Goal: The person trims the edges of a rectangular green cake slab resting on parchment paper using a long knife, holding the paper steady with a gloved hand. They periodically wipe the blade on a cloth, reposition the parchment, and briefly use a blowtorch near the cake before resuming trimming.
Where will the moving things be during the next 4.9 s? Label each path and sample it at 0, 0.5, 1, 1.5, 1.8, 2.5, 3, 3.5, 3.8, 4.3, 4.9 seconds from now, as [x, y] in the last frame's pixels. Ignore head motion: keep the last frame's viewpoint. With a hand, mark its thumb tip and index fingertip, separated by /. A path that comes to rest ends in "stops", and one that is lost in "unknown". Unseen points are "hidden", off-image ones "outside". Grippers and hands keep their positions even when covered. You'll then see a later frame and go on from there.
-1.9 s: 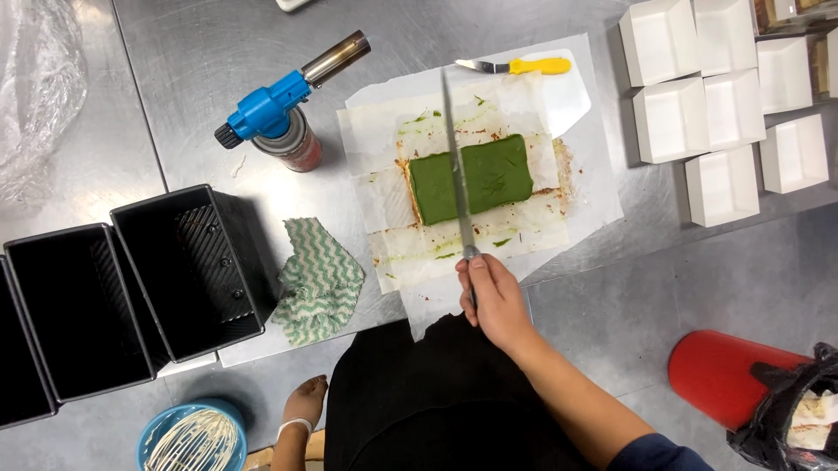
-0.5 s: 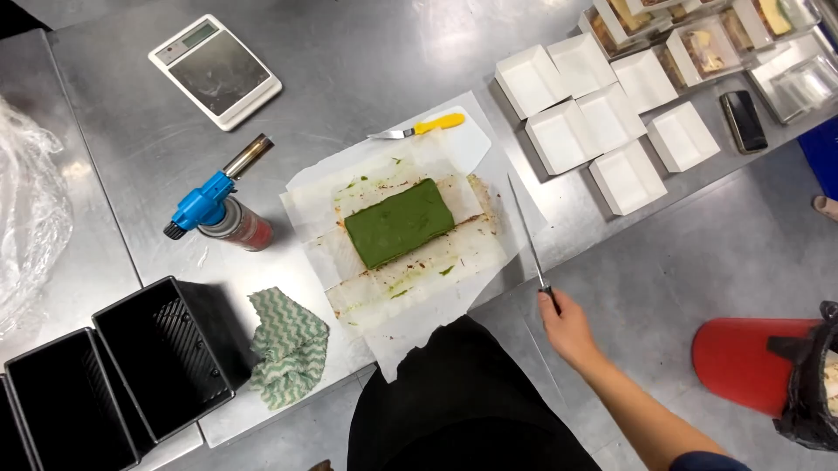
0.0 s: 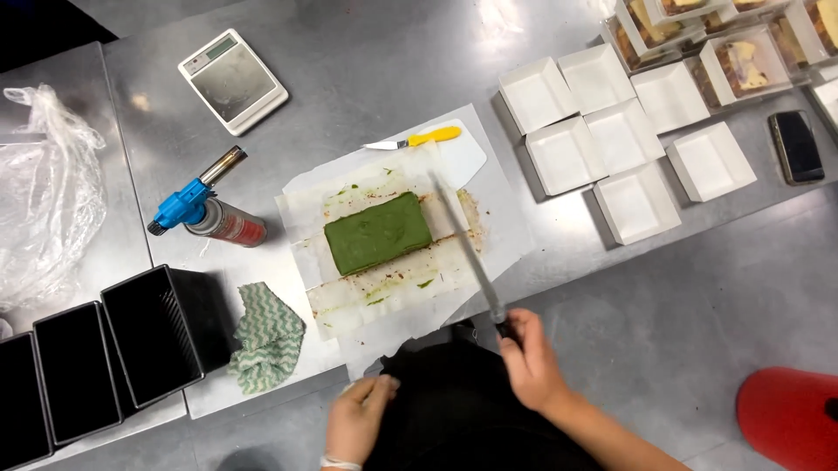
long knife with black handle: [479, 272] [326, 351] [306, 373] [320, 360] [315, 358] [343, 318] [330, 277] [390, 234] [429, 236] [435, 240] [439, 231]
white plastic dough scraper: [460, 156] [460, 156] [460, 156] [454, 161] [465, 151] [497, 214] [463, 224] [429, 225] [449, 199] [493, 133] [491, 169]
left hand: [386, 380]/[390, 380] [383, 395]/[388, 386] [367, 416]/[366, 407] [368, 410]/[366, 401] [363, 409]/[362, 402] [372, 380]/[366, 372] [348, 340]/[352, 336] [386, 288]/[400, 298] [424, 274]/[438, 290] [444, 295]/[458, 304] [439, 284]/[418, 276]
right hand: [506, 340]/[507, 316] [461, 255]/[459, 250] [440, 171]/[481, 144] [461, 166]/[480, 162] [480, 152]/[494, 147] [527, 219]/[534, 209] [473, 226]/[477, 206] [466, 254]/[464, 251] [476, 234]/[473, 230] [499, 162]/[500, 163] [492, 211]/[492, 215]

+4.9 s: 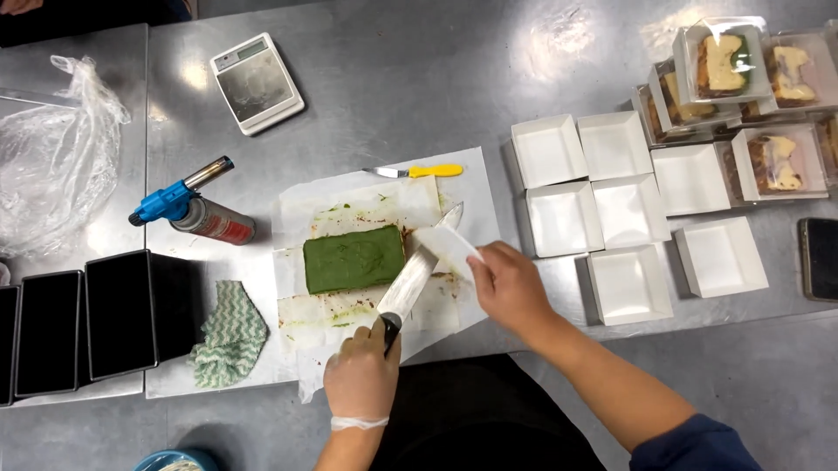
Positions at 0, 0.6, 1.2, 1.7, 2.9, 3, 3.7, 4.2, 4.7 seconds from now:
long knife with black handle: [410, 281] [323, 344] [306, 374] [326, 304] [284, 184] [280, 179] [274, 173] [277, 184] [287, 204]
white plastic dough scraper: [449, 249] [454, 213] [419, 242] stops
small spatula with yellow handle: [414, 171] [414, 171] [396, 166] [365, 208] stops
left hand: [397, 338]/[378, 325] [327, 419]/[299, 412] [318, 448]/[291, 449] [341, 385]/[306, 359] unknown
right hand: [466, 274]/[467, 277] [476, 204]/[482, 220] [433, 160]/[429, 150] [398, 338]/[386, 328] [304, 223]/[299, 228] [300, 220]/[297, 225] [296, 219]/[290, 223] [298, 230]/[291, 233] [306, 252]/[300, 254]

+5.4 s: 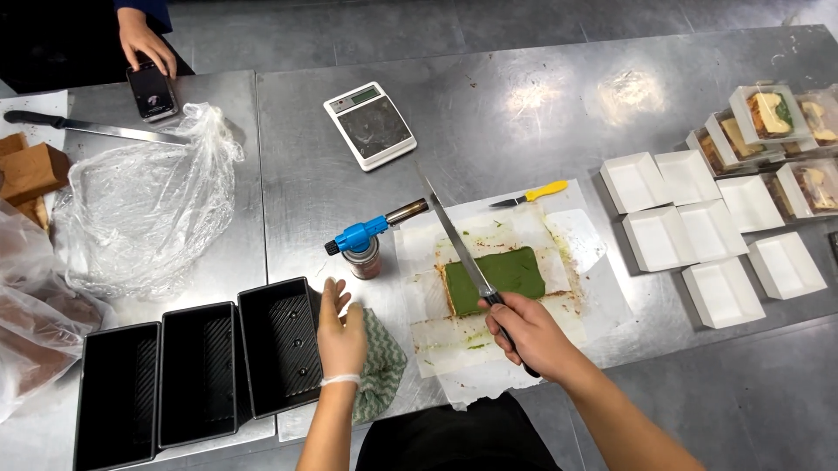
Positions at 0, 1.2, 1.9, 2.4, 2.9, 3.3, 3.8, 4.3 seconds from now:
long knife with black handle: [469, 262] [455, 242] [456, 242] [456, 241] [456, 242] [456, 243] [450, 238] [453, 250]
left hand: [355, 305]/[328, 279] [336, 275]/[325, 260] [340, 270]/[338, 262] [339, 269]/[335, 262] [336, 268]/[335, 263] [337, 268]/[335, 263] [337, 268]/[336, 263] [327, 272]/[324, 263]
right hand: [494, 307]/[477, 308] [475, 290]/[462, 289] [474, 289]/[461, 287] [475, 288]/[461, 286] [474, 289]/[460, 286] [474, 290]/[460, 287] [467, 282]/[454, 281] [473, 295]/[459, 294]

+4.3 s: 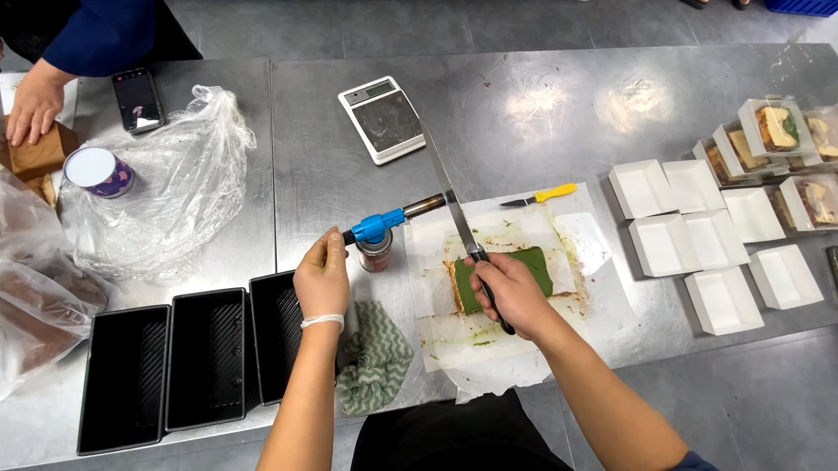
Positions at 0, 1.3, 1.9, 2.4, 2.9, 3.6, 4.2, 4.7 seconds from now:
long knife with black handle: [461, 222] [467, 276] [453, 207] [483, 206] [455, 219] [456, 244] [460, 280] [448, 264]
left hand: [339, 237]/[335, 231] [371, 339]/[323, 309] [364, 366]/[332, 336] [366, 366]/[335, 336] [365, 365]/[336, 336] [370, 369]/[342, 337] [373, 370]/[345, 337] [367, 372]/[340, 340]
right hand: [479, 266]/[465, 266] [485, 324]/[469, 319] [467, 252]/[455, 253] [491, 246]/[477, 252] [473, 251]/[449, 262] [477, 274]/[453, 291] [485, 314]/[458, 331] [468, 289]/[444, 308]

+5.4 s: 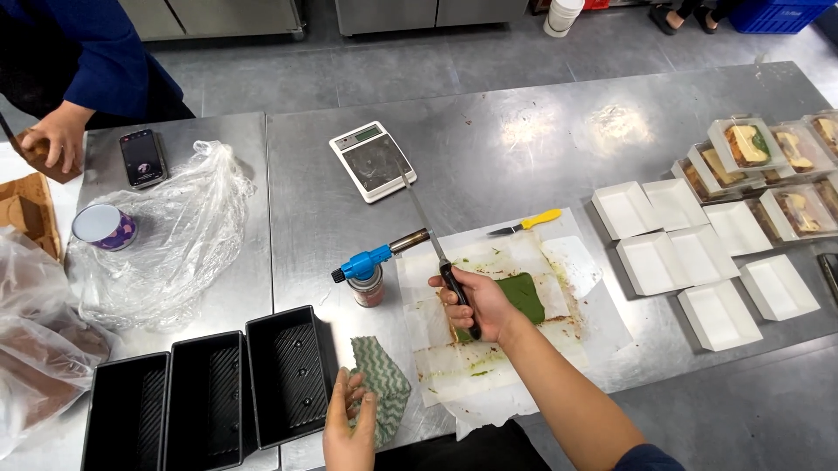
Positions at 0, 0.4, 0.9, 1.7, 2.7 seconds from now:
long knife with black handle: [432, 238] [435, 242] [471, 271] [455, 245] [659, 286]
left hand: [370, 395]/[343, 372] [374, 395]/[346, 371] [385, 395]/[356, 368] [397, 301]/[328, 286] [396, 339]/[345, 334]
right hand: [454, 268]/[434, 284] [454, 268]/[434, 283] [488, 302]/[472, 309] [467, 294]/[475, 284] [658, 337]/[647, 355]

